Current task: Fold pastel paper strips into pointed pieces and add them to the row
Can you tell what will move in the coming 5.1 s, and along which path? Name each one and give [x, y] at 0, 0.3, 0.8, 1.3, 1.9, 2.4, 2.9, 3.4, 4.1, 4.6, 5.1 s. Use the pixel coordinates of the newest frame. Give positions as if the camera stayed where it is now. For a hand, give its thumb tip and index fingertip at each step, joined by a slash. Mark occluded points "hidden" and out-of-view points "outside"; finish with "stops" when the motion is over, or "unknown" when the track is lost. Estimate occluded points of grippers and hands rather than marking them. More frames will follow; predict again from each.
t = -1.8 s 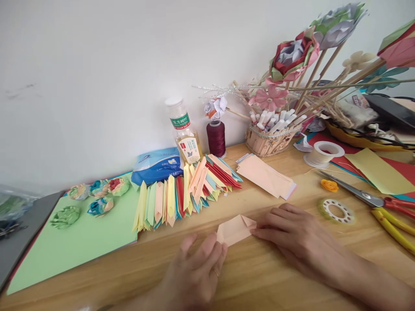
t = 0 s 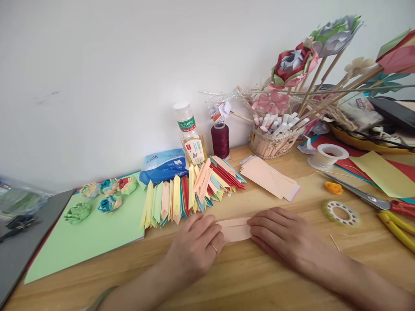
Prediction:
left hand: [223, 235]/[224, 237] [226, 236]/[225, 238] [220, 227]/[223, 234] [222, 233]/[223, 237] [224, 234]/[225, 241] [223, 230]/[226, 237] [221, 230]/[221, 237] [228, 242]/[237, 233] [235, 261]/[235, 235] stops
right hand: [257, 235]/[251, 236] [253, 228]/[251, 235] [251, 226]/[249, 233] [252, 230]/[251, 234] [254, 228]/[253, 236] [252, 224]/[254, 233] [254, 223]/[255, 232] [255, 229]/[242, 222] [259, 253]/[236, 228] [269, 247]/[246, 225] [266, 261]/[244, 235]

